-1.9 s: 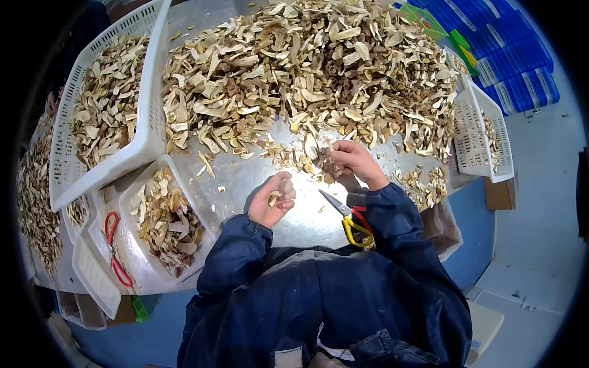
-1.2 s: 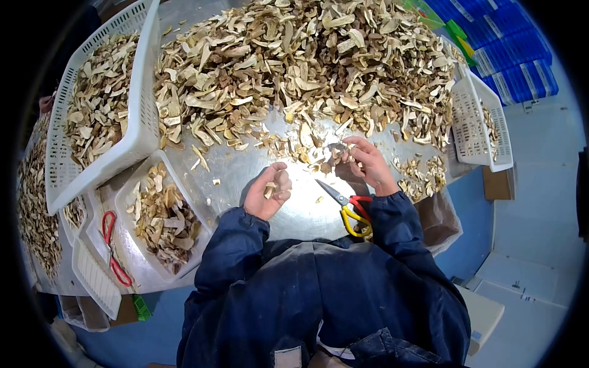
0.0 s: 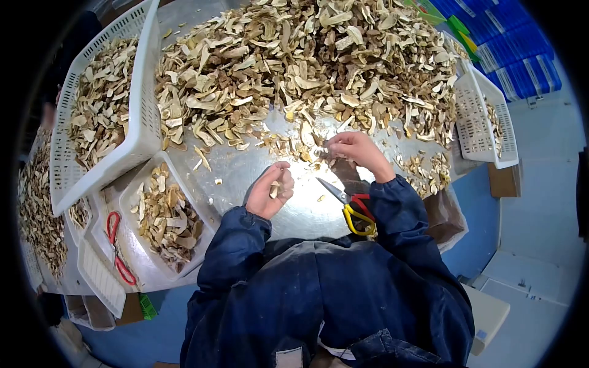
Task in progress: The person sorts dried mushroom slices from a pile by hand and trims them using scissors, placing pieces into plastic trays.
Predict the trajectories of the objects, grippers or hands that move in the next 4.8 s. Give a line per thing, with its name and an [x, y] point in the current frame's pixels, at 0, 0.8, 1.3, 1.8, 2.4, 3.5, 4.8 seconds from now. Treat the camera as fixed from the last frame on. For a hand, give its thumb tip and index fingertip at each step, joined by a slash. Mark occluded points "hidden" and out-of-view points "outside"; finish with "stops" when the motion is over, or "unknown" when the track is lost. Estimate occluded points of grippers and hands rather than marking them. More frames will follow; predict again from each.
handful of dried mushroom pieces: [274, 190] [275, 187] [278, 185] [278, 190] [285, 193] [289, 200] [271, 197]
left hand: [278, 168]/[285, 166] [272, 165]/[286, 156] [274, 164]/[284, 152] [272, 172]/[283, 166] [283, 176]/[294, 170] [297, 180]/[297, 180] [273, 181]/[280, 174]
right hand: [335, 146]/[331, 147] [305, 142]/[296, 136] [300, 154]/[303, 148] [331, 133]/[336, 133] [319, 138]/[329, 139] [308, 179]/[307, 181] [350, 114]/[358, 118]

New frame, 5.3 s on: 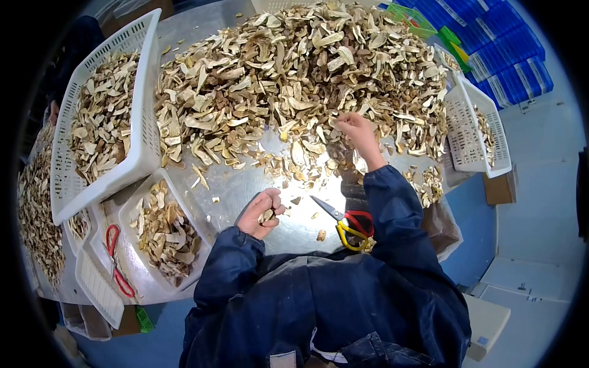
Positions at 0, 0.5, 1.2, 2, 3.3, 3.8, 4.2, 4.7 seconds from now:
handful of dried mushroom pieces: [266, 216] [267, 216] [282, 212] [281, 217] hidden hidden hidden hidden
small bunch of pale mushroom pieces: hidden hidden hidden hidden hidden [311, 214] [299, 225] [290, 230]
left hand: [269, 200]/[276, 192] [269, 200]/[277, 191] [275, 191]/[292, 184] [276, 198]/[288, 190] [208, 216]/[208, 193] [305, 204]/[315, 197] [306, 210]/[316, 208] [298, 211]/[306, 209]
right hand: [340, 123]/[341, 124] [371, 135]/[364, 139] [304, 179]/[306, 174] [338, 146]/[323, 136] [353, 155]/[353, 148] [330, 193]/[332, 184] [347, 150]/[352, 152] [361, 146]/[365, 149]

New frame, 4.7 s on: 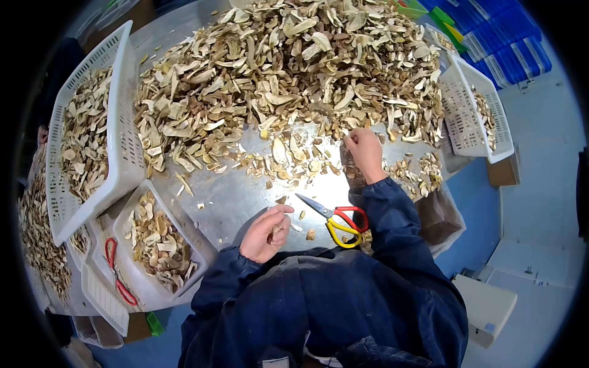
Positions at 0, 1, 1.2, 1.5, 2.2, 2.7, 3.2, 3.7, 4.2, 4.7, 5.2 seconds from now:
small bunch of pale mushroom pieces: [273, 234] [282, 218] [283, 220] [279, 218] [279, 214] [256, 226] [254, 220] [246, 233] [275, 220] [289, 203] [291, 203]
left hand: [280, 214]/[289, 210] [277, 204]/[289, 200] [279, 205]/[289, 202] [276, 203]/[285, 199] [272, 197]/[285, 187] [253, 204]/[261, 201] [261, 213]/[264, 208] [247, 217]/[252, 211] [284, 213]/[285, 211] [291, 190]/[303, 170] [292, 183]/[302, 174]
right hand: [348, 137]/[353, 140] [317, 152]/[320, 148] [318, 139]/[324, 133] [307, 151]/[316, 151] [296, 184]/[289, 190] [302, 186]/[299, 182] [275, 211]/[279, 206] [297, 234]/[301, 227] [295, 215]/[296, 213] [356, 175]/[356, 168] [347, 166]/[345, 171]

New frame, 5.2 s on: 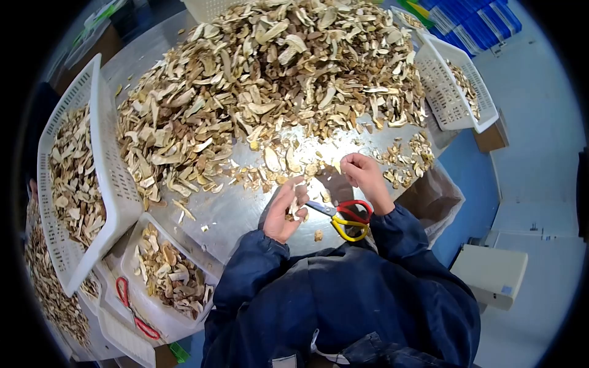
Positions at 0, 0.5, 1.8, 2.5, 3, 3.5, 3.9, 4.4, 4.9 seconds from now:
small bunch of pale mushroom pieces: [294, 209] [296, 237] [286, 217] [286, 218] [286, 219] [288, 236] [292, 216] [283, 206] [285, 204]
long pale mushroom slice: [272, 159] hidden [273, 161] [296, 189] hidden hidden hidden hidden hidden
loose cluster of mushroom scraps: [285, 166] [285, 166] [249, 186] [249, 186] [249, 186] [295, 169] [399, 166] [416, 157] [416, 157]
left hand: [292, 190]/[299, 178] [312, 223]/[314, 229] [293, 197]/[300, 191] [296, 195]/[297, 186] [286, 195]/[292, 198] [290, 216]/[294, 222] [288, 191]/[299, 188] [277, 186]/[289, 182] [273, 186]/[288, 176]
right hand: [342, 163]/[340, 167] [258, 190]/[250, 173] [287, 159]/[280, 150] [299, 192]/[299, 192] [330, 184]/[329, 186] [255, 197]/[248, 183] [358, 169]/[361, 163] [330, 137]/[334, 128] [335, 123]/[333, 108]

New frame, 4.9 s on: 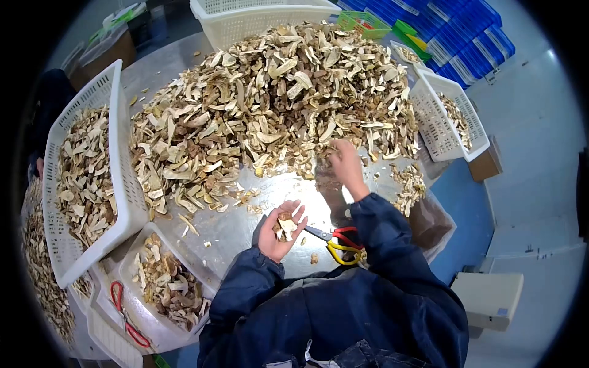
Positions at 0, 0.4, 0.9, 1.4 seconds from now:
left hand: [276, 209]/[289, 201] [274, 208]/[281, 209] stops
right hand: [334, 155]/[333, 141] [343, 165]/[334, 158] [318, 159]/[316, 149] [312, 187]/[303, 178]

